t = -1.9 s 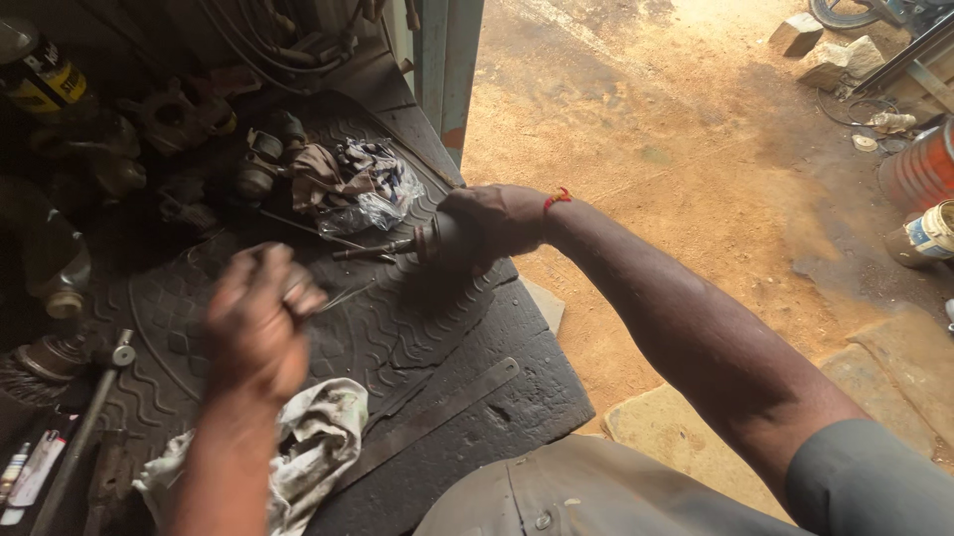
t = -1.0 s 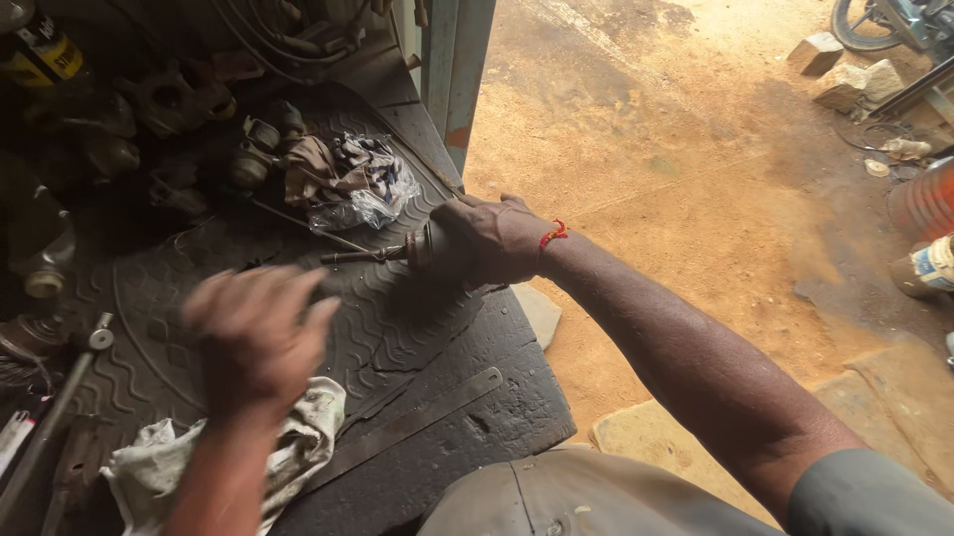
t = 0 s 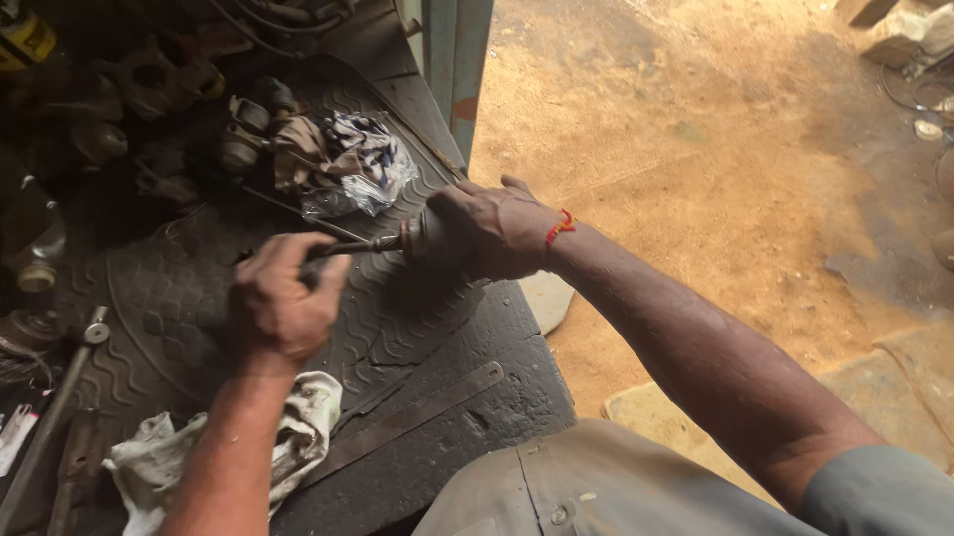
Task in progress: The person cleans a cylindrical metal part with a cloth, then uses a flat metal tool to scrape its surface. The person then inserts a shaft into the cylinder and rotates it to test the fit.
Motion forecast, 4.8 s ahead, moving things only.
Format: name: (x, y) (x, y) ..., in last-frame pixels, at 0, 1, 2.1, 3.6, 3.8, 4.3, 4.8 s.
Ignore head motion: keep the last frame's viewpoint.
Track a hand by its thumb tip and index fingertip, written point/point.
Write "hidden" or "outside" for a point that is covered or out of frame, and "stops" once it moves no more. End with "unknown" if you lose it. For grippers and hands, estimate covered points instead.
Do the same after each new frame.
dark cylindrical motor housing: (444, 235) (438, 259) (381, 294) (382, 328) (372, 317) (443, 277) (446, 273)
metal armature with shaft: (402, 240) (396, 263) (342, 294) (345, 347) (344, 338) (373, 307) (380, 301)
left hand: (338, 251)/(329, 246) (374, 239)/(368, 246) (327, 248)/(313, 251) (270, 299)/(227, 263) (378, 365)/(348, 282) (370, 346)/(348, 291) (371, 339)/(354, 290)
right hand: (457, 270)/(438, 206) (449, 300)/(419, 224) (386, 329)/(383, 281) (408, 348)/(379, 301) (390, 335)/(359, 292) (480, 321)/(432, 232) (481, 313)/(432, 233)

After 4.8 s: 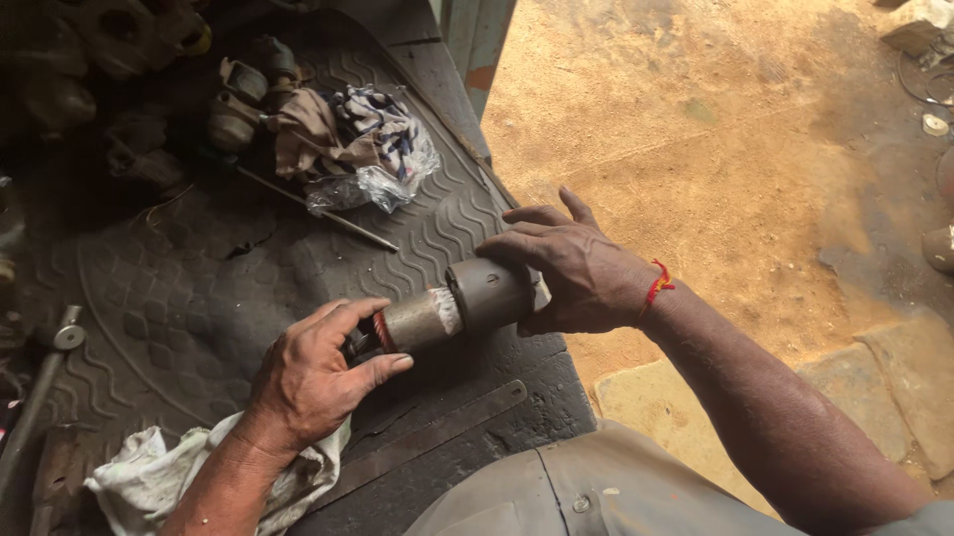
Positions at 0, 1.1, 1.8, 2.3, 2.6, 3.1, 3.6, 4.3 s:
metal armature with shaft: (417, 320) (473, 291) (488, 274) (498, 281) (499, 295) (482, 281) (489, 280) (493, 287)
left hand: (410, 364)/(388, 306) (437, 308)/(439, 281) (460, 295)/(446, 258) (471, 294)/(459, 267) (461, 308)/(454, 275) (443, 303)/(447, 267) (448, 301)/(446, 245) (449, 308)/(441, 276)
right hand: (525, 337)/(475, 248) (587, 270)/(590, 239) (556, 281)/(543, 247) (558, 284)/(547, 251) (558, 303)/(553, 270) (545, 269)/(556, 277) (547, 286)/(541, 249) (560, 285)/(549, 260)

